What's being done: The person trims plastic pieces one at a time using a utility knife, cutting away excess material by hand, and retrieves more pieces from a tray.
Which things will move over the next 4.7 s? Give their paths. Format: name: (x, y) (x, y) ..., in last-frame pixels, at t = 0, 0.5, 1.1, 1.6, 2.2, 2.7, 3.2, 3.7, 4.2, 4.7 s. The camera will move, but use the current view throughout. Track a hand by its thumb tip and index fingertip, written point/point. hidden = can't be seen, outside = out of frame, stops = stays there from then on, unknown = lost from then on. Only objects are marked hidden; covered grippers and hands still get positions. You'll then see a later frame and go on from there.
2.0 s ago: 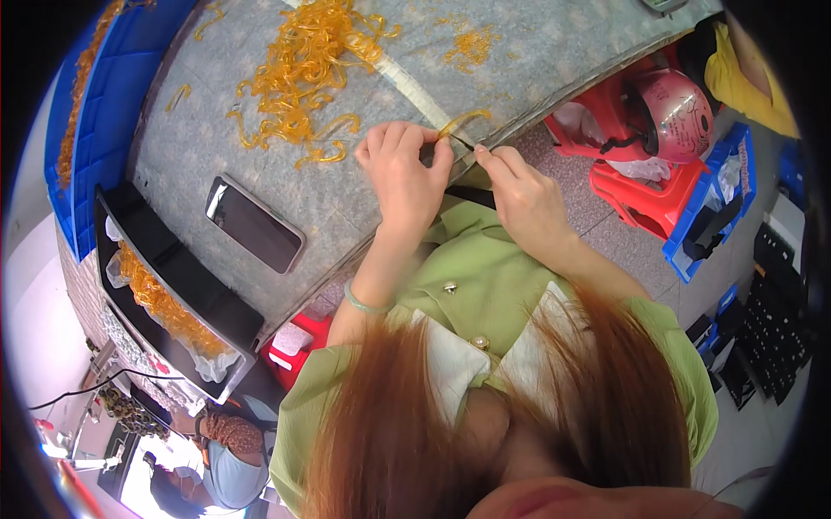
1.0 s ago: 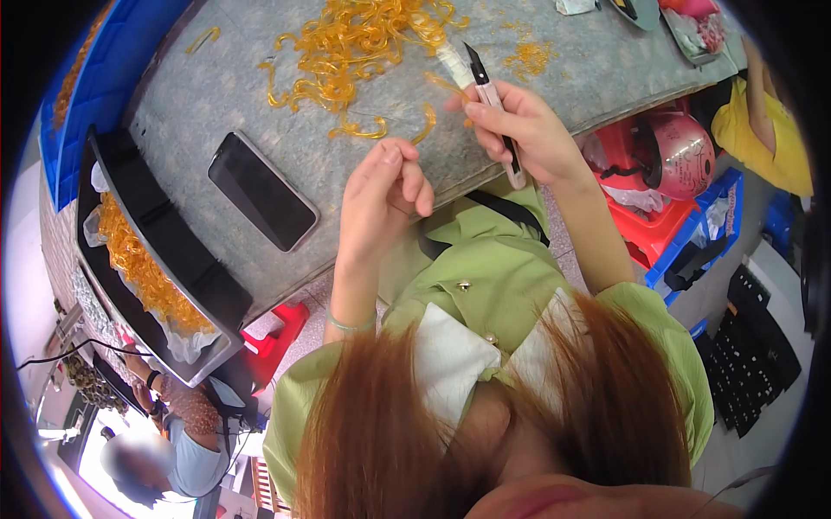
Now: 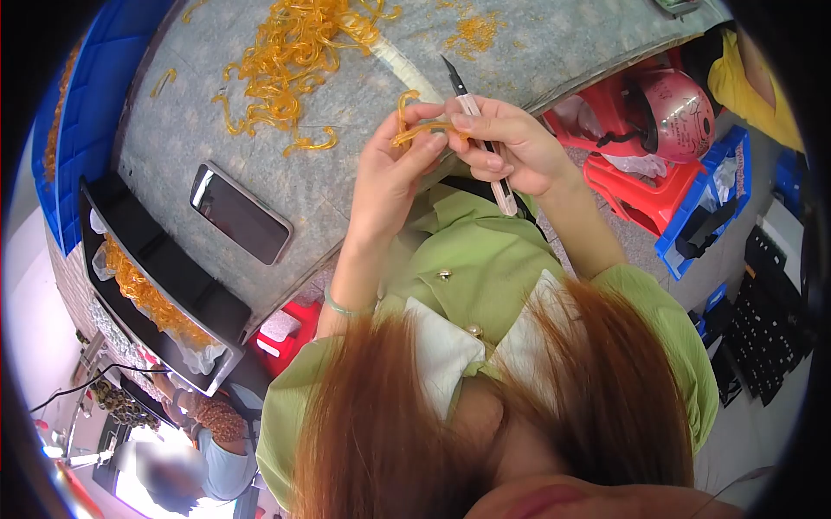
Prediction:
utility knife: (480, 134) (481, 121) (518, 106) (470, 130) (465, 126) (462, 126) (459, 126) (423, 120) (354, 133) (477, 115)
bunch of amber plastic pieces: (404, 108) (403, 113) (400, 111) (416, 106) (422, 105) (431, 104) (429, 107) (318, 178) (293, 196) (394, 121)
curved amber plastic piece: (428, 127) (429, 121) (438, 110) (451, 105) (455, 106) (461, 109) (459, 113) hidden hidden hidden
curved amber plastic piece: (313, 143) (313, 143) (313, 143) (313, 143) (313, 143) (313, 143) (313, 143) (313, 143) (329, 141) (425, 129)
left hand: (434, 132)/(436, 116) (440, 133)/(439, 125) (430, 130)/(426, 129) (433, 129)/(420, 128) (433, 129)/(425, 130) (434, 129)/(426, 127) (434, 131)/(427, 131) (328, 197)/(337, 184) (320, 198)/(327, 182) (424, 136)/(427, 129)
right hand: (461, 116)/(447, 123) (452, 124)/(448, 118) (493, 122)/(491, 101) (499, 159)/(477, 128) (502, 158)/(473, 125) (502, 165)/(473, 127) (496, 168)/(468, 126) (417, 140)/(417, 116) (355, 154)/(352, 141) (450, 129)/(445, 121)

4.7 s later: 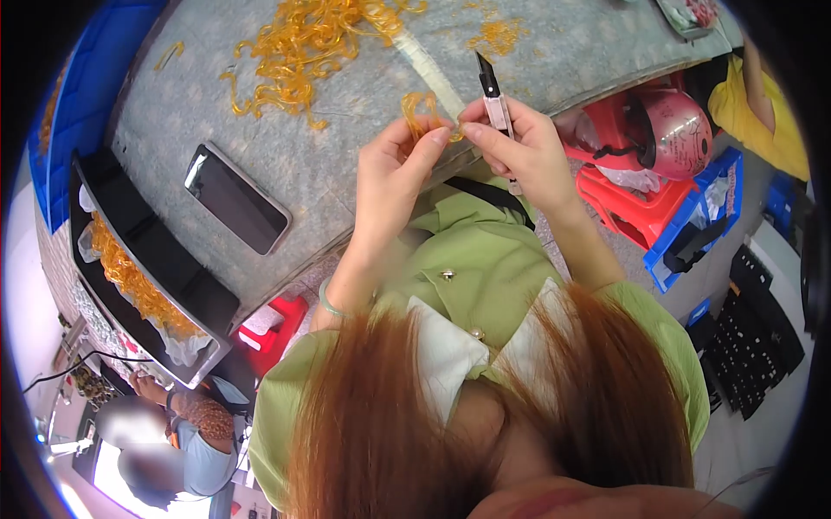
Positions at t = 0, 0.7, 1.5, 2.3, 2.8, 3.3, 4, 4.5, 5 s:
utility knife: (497, 117) (490, 135) (470, 125) (470, 124) (475, 129) (424, 36) (502, 112) (505, 76) (523, 100)
bunch of amber plastic pieces: (413, 114) (430, 107) (432, 108) (436, 109) (437, 112) (350, 134) (399, 121) (378, 95) (449, 98)
curved amber plastic piece: (441, 126) (467, 106) (470, 104) (471, 105) (472, 106) hidden hidden hidden hidden
curved amber plastic piece: hidden hidden hidden hidden hidden hidden (452, 125) (462, 45) (484, 111)
left hand: (442, 133)/(445, 126) (445, 126)/(433, 126) (444, 127)/(431, 129) (446, 127)/(429, 133) (445, 128)/(426, 138) (373, 140)/(372, 122) (418, 123)/(419, 106) (401, 106)/(403, 105) (454, 115)/(449, 104)
right hand: (470, 128)/(463, 120) (507, 159)/(496, 130) (507, 161)/(480, 128) (499, 154)/(476, 125) (503, 167)/(483, 129) (417, 59)/(427, 39) (484, 142)/(477, 134) (485, 65)/(461, 56) (501, 117)/(488, 112)

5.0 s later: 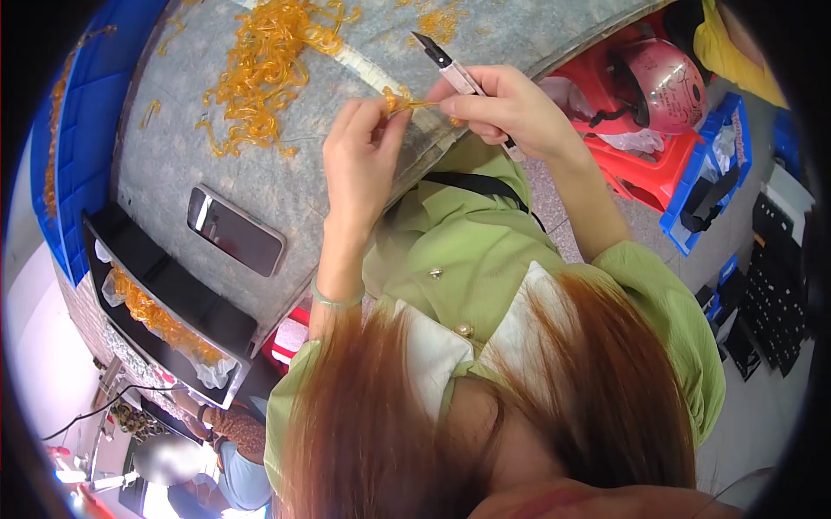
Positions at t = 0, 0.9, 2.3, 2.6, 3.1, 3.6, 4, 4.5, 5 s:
utility knife: (464, 84) (437, 110) (471, 88) (347, 6) (427, 82) (454, 97) (474, 107) (438, 112) (434, 111)
bunch of amber plastic pieces: (393, 101) (392, 95) (357, 93) (303, 130) (329, 109) (377, 97) (379, 105) (385, 103) (387, 102)
curved amber plastic piece: (428, 105) (413, 86) hidden hidden hidden hidden hidden hidden hidden
curved amber plastic piece: hidden hidden hidden hidden (385, 91) (401, 89) (408, 81) (418, 81) (419, 82)
left hand: (402, 116)/(395, 106) (394, 108)/(385, 104) (371, 99)/(370, 95) (320, 137)/(317, 119) (353, 102)/(366, 89) (407, 108)/(408, 106) (392, 114)/(382, 116) stops
right hand: (443, 108)/(433, 105) (471, 132)/(446, 108) (467, 107)/(464, 77) (356, 17)/(362, 10) (401, 85)/(390, 89) (426, 104)/(418, 105) (479, 115)/(469, 93) (457, 127)/(441, 108) (459, 126)/(438, 106)

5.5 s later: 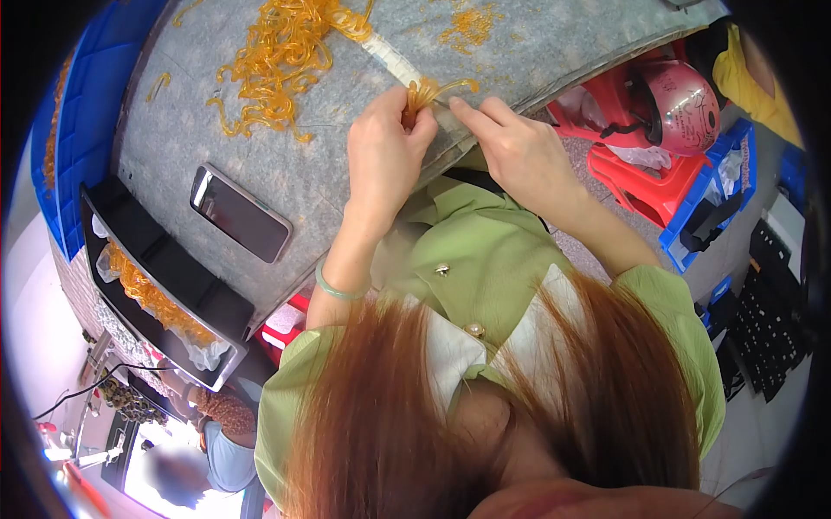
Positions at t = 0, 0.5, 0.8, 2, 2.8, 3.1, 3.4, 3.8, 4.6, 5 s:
utility knife: (452, 109) (486, 77) (356, 7) (464, 114) (438, 103) (442, 108) (486, 100) (352, 22) (432, 82) (474, 91)
bunch of amber plastic pieces: (419, 99) (340, 110) (321, 131) (397, 93) (403, 96) (404, 99) (354, 103) (308, 131) (369, 116) (381, 107)
curved amber plastic piece: hidden hidden hidden (440, 78) (444, 80) (444, 83) (393, 87) hidden hidden hidden
left hand: (422, 113)/(412, 115) (362, 122)/(361, 103) (332, 139)/(329, 115) (412, 108)/(403, 108) (413, 109)/(401, 113) (415, 110)/(401, 116) (381, 119)/(375, 112) (312, 142)/(312, 122) (385, 105)/(400, 99) (398, 103)/(421, 97)
right hand: (489, 141)/(461, 107) (474, 90)/(473, 60) (357, 23)/(379, 14) (480, 134)/(464, 105) (478, 136)/(446, 97) (481, 140)/(453, 106) (483, 118)/(476, 86) (354, 33)/(376, 23) (412, 96)/(421, 90) (443, 107)/(434, 90)

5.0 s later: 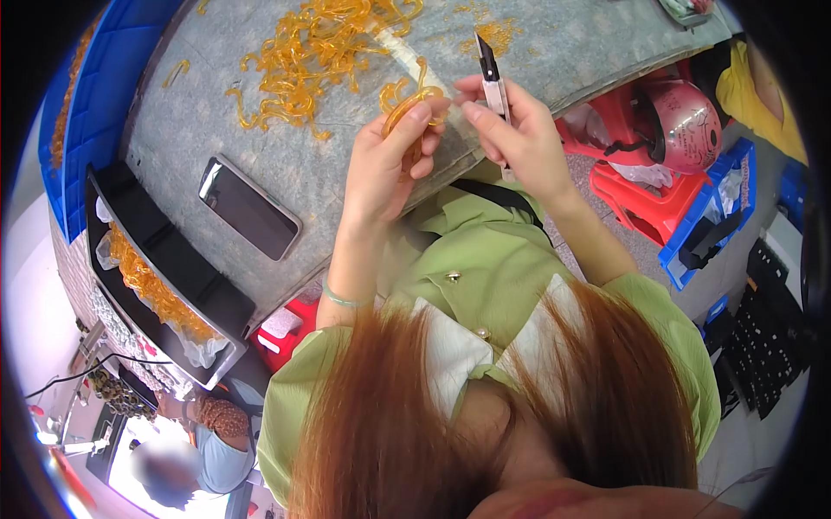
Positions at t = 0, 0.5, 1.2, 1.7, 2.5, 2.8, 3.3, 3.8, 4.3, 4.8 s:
utility knife: (495, 100) (494, 108) (499, 112) (513, 100) (455, 143) (472, 111) (498, 114) (525, 152) (470, 119) (467, 118)
bunch of amber plastic pieces: (405, 109) (420, 106) (428, 107) (121, 259) hidden hidden hidden hidden hidden hidden
curved amber plastic piece: hidden (449, 100) (460, 110) (471, 80) (436, 119) (372, 120) (452, 105) (467, 100) stops
left hand: (423, 107)/(443, 103) (442, 107)/(446, 98) (452, 117)/(456, 110) (129, 253)/(131, 233) (410, 141)/(420, 139) (364, 137)/(373, 131) (440, 119)/(442, 115) (445, 120)/(434, 113) stops
right hand: (464, 113)/(457, 97) (464, 111)/(456, 97) (470, 115)/(457, 105) (480, 96)/(478, 84) (432, 160)/(426, 145) (441, 101)/(429, 86) (463, 119)/(455, 117) (533, 162)/(523, 137) (507, 158)/(474, 114) (503, 160)/(472, 116)

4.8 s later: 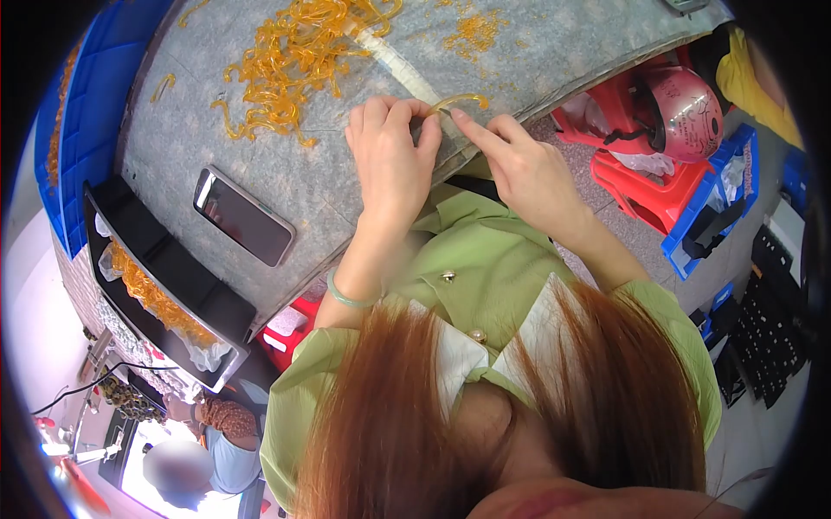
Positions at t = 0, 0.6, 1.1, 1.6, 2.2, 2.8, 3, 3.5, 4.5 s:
utility knife: (456, 118) (472, 131) outside (463, 79) (523, 145) (467, 124) (466, 125) (453, 121) outside
curved amber plastic piece: (460, 99) (457, 100) (353, 125) hidden hidden hidden hidden hidden (322, 167)
curved amber plastic piece: hidden hidden hidden (432, 101) (456, 100) (461, 101) (461, 101) (462, 101) (366, 176)
left hand: (433, 122)/(423, 115) (433, 125)/(423, 118) (355, 141)/(350, 118) (381, 113)/(382, 106) (432, 127)/(422, 126) (435, 126)/(424, 124) (434, 125)/(423, 124) (433, 125)/(424, 125) (351, 152)/(346, 137)
right hand: (495, 160)/(461, 116) (493, 169)/(463, 124) (384, 18)/(407, 6) (439, 99)/(434, 90) (527, 152)/(517, 130) (492, 148)/(473, 123) (492, 148)/(471, 122) (487, 154)/(460, 122) (393, 2)/outside

